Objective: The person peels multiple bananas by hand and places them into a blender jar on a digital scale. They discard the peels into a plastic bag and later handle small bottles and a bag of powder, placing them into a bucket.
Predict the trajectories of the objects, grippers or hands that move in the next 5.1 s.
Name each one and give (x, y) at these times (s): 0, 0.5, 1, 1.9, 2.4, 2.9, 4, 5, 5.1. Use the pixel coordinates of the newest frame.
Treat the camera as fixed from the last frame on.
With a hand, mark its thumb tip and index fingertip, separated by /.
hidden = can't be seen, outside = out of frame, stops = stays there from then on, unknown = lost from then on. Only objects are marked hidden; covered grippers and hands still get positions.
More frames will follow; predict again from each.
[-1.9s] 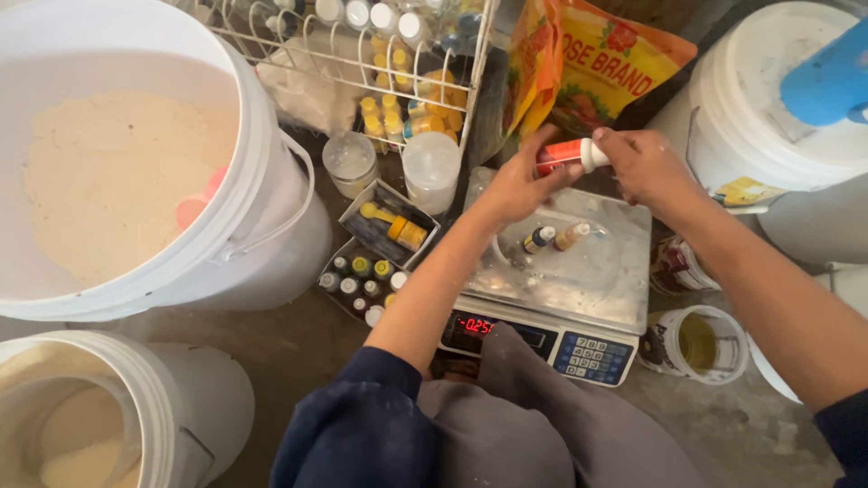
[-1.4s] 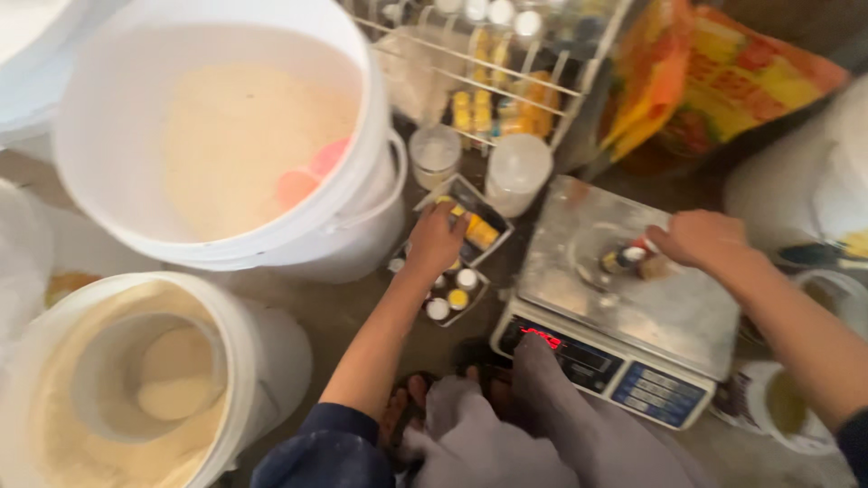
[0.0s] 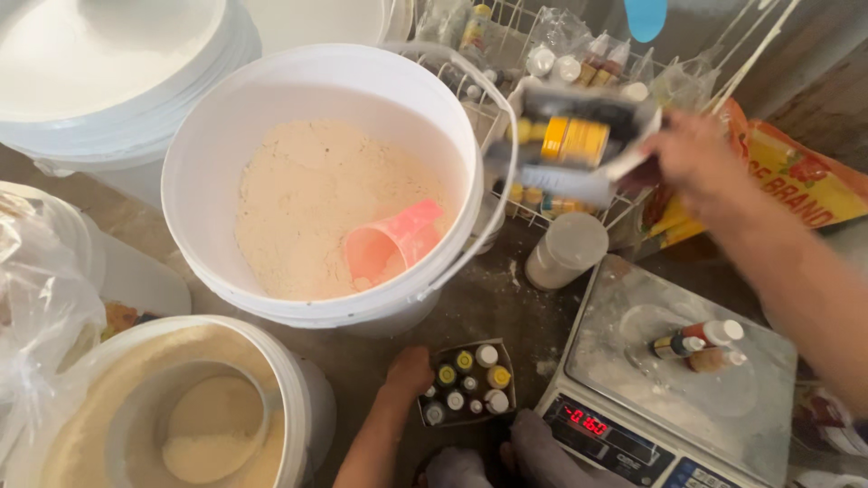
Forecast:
white carton holding a yellow jar: (576, 142) (511, 21) (489, 45) stops
carton of small colouring bottles: (465, 384) (467, 378) (479, 349) (567, 277) (642, 45) (657, 61) (625, 78) stops
tall plastic jar with white lid: (567, 249) (567, 249) (567, 249) (567, 249) (567, 249) (567, 249) (567, 249) (536, 214) (566, 183)
pack of yellow-capped jars: (542, 199) (542, 199) (542, 199) (542, 199) (542, 199) (542, 199) (537, 163) (513, 147) (513, 147)
left hand: (425, 370)/(426, 363) (432, 351)/(438, 343) (449, 342)/(445, 341) (480, 271)/(487, 274) (566, 53)/(550, 78) (569, 48)/(533, 74) (557, 182)/(529, 183) (508, 192)/(525, 189) (499, 198)/(516, 202)
right hand: (642, 144)/(633, 121) (534, 52)/(528, 51) (524, 88)/(542, 77) (599, 212)/(574, 210) outside (595, 220)/(590, 198) (553, 170)/(569, 155) (552, 247)/(507, 200) (541, 235)/(508, 205)

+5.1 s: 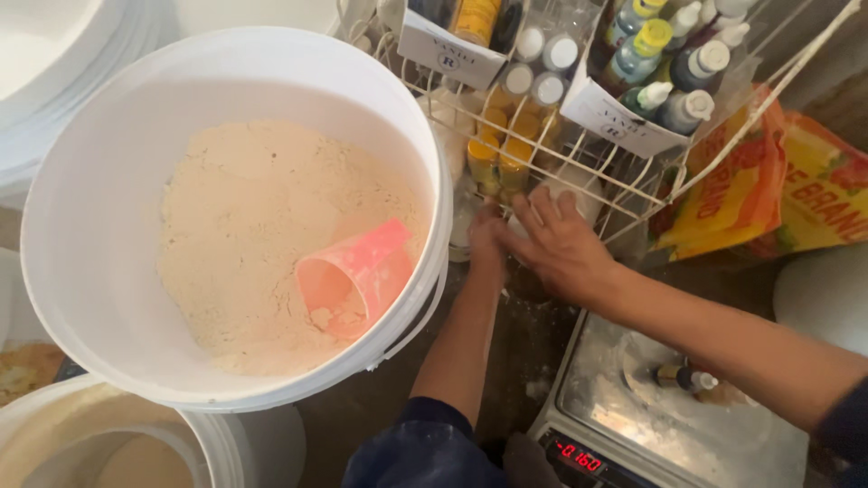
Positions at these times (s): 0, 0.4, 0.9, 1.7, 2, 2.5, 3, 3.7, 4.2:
tall plastic jar with white lid: (570, 194) (608, 153) (600, 159) (600, 159) (600, 159) (600, 159) hidden hidden hidden
small clear jar of powder: (461, 230) (464, 207) (478, 212) (548, 193) (566, 193) stops
orange and yellow Rose Brand bag: (726, 183) (726, 183) (726, 183) (726, 183) (726, 183) (769, 152) outside outside outside
left hand: (488, 199)/(509, 202) (479, 205)/(492, 207) (473, 227)/(455, 224) (467, 240)/(459, 244) (478, 242)/(473, 244) (561, 234)/(555, 238) (746, 333)/(680, 260) outside outside
right hand: (537, 253)/(498, 217) (580, 193)/(569, 165) (505, 234)/(498, 210) (537, 237)/(495, 216) (572, 242)/(568, 229) (748, 204)/(778, 188) outside outside outside

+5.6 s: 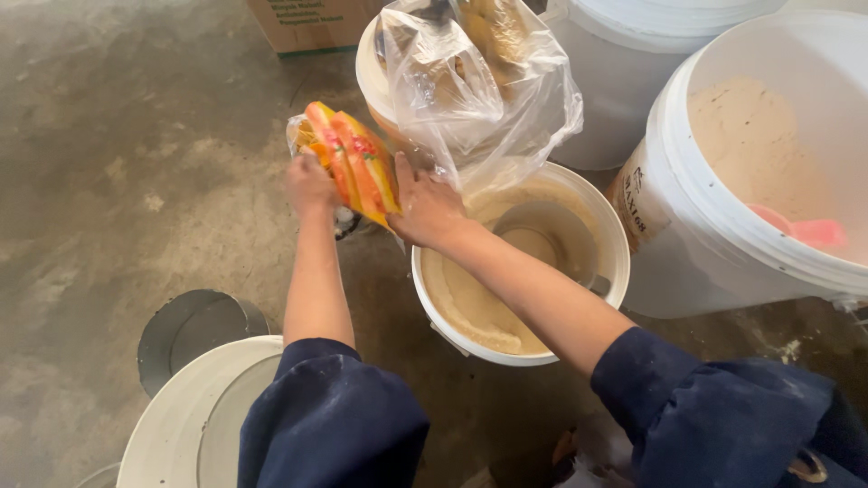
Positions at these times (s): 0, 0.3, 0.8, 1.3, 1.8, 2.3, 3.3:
orange and yellow Rose Brand bag: (347, 163) (339, 171) (362, 178) hidden hidden hidden hidden
left hand: (308, 147)/(316, 162) (311, 131)/(287, 143) (502, 165)/(452, 134) outside outside unknown
right hand: (390, 218)/(405, 152) (399, 221)/(397, 163) (566, 240)/(569, 168) outside outside unknown

